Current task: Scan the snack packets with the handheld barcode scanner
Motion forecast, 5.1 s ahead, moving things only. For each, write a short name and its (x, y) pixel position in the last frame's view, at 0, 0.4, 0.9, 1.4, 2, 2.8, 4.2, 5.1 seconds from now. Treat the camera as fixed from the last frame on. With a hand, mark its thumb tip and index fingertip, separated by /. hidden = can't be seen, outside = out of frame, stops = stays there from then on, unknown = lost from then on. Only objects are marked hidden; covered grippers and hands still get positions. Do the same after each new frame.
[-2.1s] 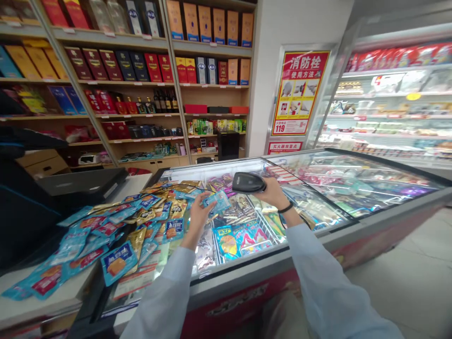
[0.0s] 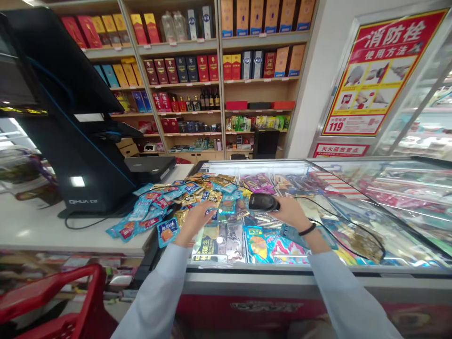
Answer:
black handheld barcode scanner: (263, 202) (276, 207) (314, 134) (245, 190) (248, 207) (260, 201) (359, 74) (259, 196)
blue snack packet: hidden hidden hidden hidden (226, 206) (231, 199) (225, 261) (235, 197)
left hand: (217, 210)/(219, 205) (229, 224)/(230, 212) (287, 268)/(295, 244) (299, 246)/(302, 233) (216, 222)/(219, 212) (227, 197)/(228, 197) (220, 249)/(221, 250) (232, 194)/(232, 199)
right hand: (267, 209)/(268, 203) (284, 212)/(284, 206) (315, 145)/(319, 137) (248, 200)/(245, 185) (254, 212)/(252, 207) (263, 208)/(262, 201) (345, 102)/(332, 122) (259, 202)/(264, 204)

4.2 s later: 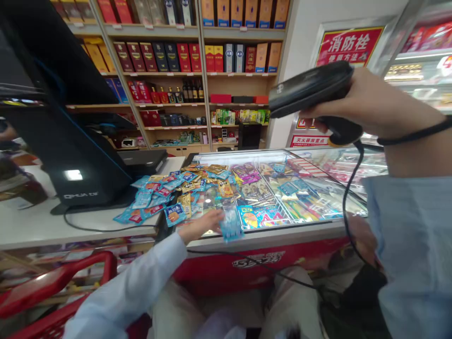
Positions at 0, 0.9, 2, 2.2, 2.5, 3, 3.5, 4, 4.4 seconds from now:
black handheld barcode scanner: (311, 90) (250, 177) (242, 181) (242, 181) (257, 179) (308, 176) (309, 180) (308, 178) (285, 166)
blue snack packet: (230, 224) (231, 181) (227, 177) (227, 178) (239, 189) (295, 188) (306, 195) (300, 185) (287, 187)
left hand: (227, 215)/(226, 217) (228, 178)/(228, 182) (224, 174)/(226, 177) (224, 176)/(225, 179) (234, 182)/(235, 185) (287, 185)/(286, 182) (300, 195)/(303, 186) (298, 187)/(302, 182) (247, 161)/(246, 157)
right hand: (304, 105)/(300, 116) (251, 182)/(255, 184) (242, 187)/(244, 183) (243, 187)/(245, 183) (259, 185)/(261, 184) (309, 182)/(312, 185) (310, 184)/(315, 187) (307, 183)/(313, 185) (285, 173)/(291, 174)

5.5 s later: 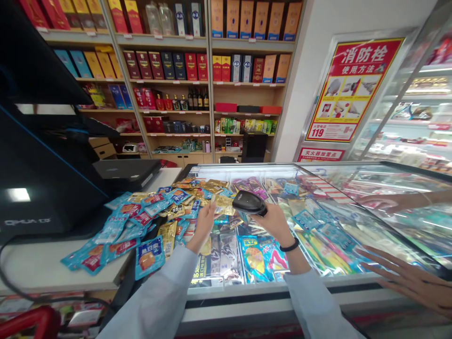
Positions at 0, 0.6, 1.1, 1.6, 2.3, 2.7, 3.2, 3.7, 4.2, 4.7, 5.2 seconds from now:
black handheld barcode scanner: (249, 202) (240, 205) (236, 205) (237, 206) (313, 204) (349, 218) (351, 221) (291, 196) (241, 202) (243, 204) (245, 202)
gold snack packet: (223, 203) (214, 194) (214, 194) (215, 193) (273, 211) (298, 220) (329, 230) stops
left hand: (218, 203)/(219, 206) (205, 199)/(208, 192) (204, 200)/(208, 192) (206, 200)/(209, 193) (279, 214)/(280, 210) unknown
right hand: (249, 212)/(253, 209) (241, 214)/(244, 210) (238, 214)/(241, 214) (240, 216)/(242, 214) (316, 214)/(319, 216) (350, 226)/(355, 231) (351, 228)/(359, 236) (291, 204)/(298, 206) (241, 209)/(247, 205) stops

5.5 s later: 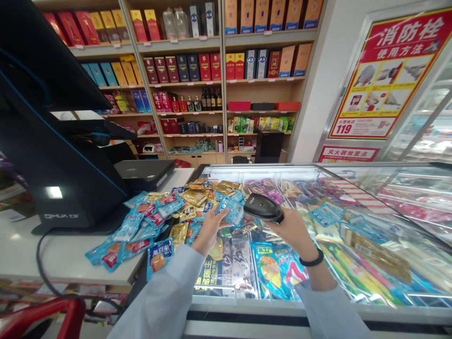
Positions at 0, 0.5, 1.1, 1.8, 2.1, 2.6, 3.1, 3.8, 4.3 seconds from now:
black handheld barcode scanner: (263, 208) (257, 213) (256, 213) (258, 211) (305, 203) (374, 215) (368, 221) (305, 205) (245, 210)
blue snack packet: (231, 206) (225, 204) (224, 204) (230, 205) (267, 209) (337, 227) (340, 229) (332, 222) (327, 216)
left hand: (230, 209)/(224, 205) (225, 204)/(220, 199) (225, 203)/(221, 199) (232, 205)/(226, 203) (270, 208)/(264, 208) (354, 240)/(340, 228) (348, 236)/(333, 222) (273, 201)/(271, 193) (207, 204)/(204, 200)
right hand: (263, 217)/(267, 215) (258, 222)/(260, 216) (259, 223)/(261, 219) (261, 220)/(265, 217) (309, 214)/(314, 214) (377, 226)/(383, 231) (370, 230)/(378, 234) (307, 215)/(314, 217) (246, 220)/(252, 217)

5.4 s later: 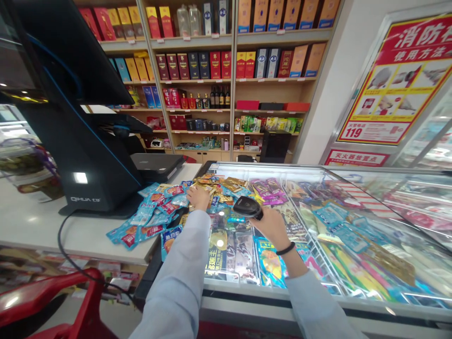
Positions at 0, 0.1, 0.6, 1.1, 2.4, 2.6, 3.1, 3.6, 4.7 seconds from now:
black handheld barcode scanner: (248, 208) (248, 208) (250, 205) (257, 205) (251, 209) (254, 207) (355, 207) (408, 235) (332, 209)
gold snack packet: hidden hidden (213, 192) (230, 193) (229, 193) (239, 194) (325, 206) (371, 238) (370, 248)
left hand: (208, 190)/(199, 187) (210, 192)/(204, 189) (220, 198)/(210, 186) (226, 194)/(226, 199) (226, 191)/(227, 196) (236, 196)/(237, 198) (323, 203)/(320, 208) (360, 239)/(352, 226) (296, 205)/(296, 207)
right hand: (250, 215)/(255, 215) (250, 216)/(255, 215) (252, 214)/(256, 214) (258, 215)/(261, 213) (253, 219)/(256, 214) (258, 218)/(263, 214) (355, 217)/(360, 220) (409, 245)/(414, 251) (331, 220)/(338, 223)

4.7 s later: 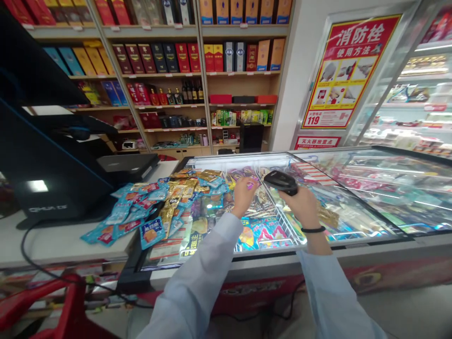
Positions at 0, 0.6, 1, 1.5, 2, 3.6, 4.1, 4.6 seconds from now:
black handheld barcode scanner: (280, 183) (216, 191) (218, 191) (223, 188) stops
gold snack packet: hidden (181, 191) (182, 192) (183, 191) (189, 189) (201, 190) stops
left hand: (256, 184)/(256, 185) (179, 202)/(177, 196) (176, 205)/(177, 196) (175, 203)/(177, 196) (172, 197)/(174, 192) (195, 196)/(198, 195) stops
right hand: (279, 191)/(286, 193) (215, 197)/(222, 197) (219, 198)/(225, 199) (223, 196)/(228, 194) stops

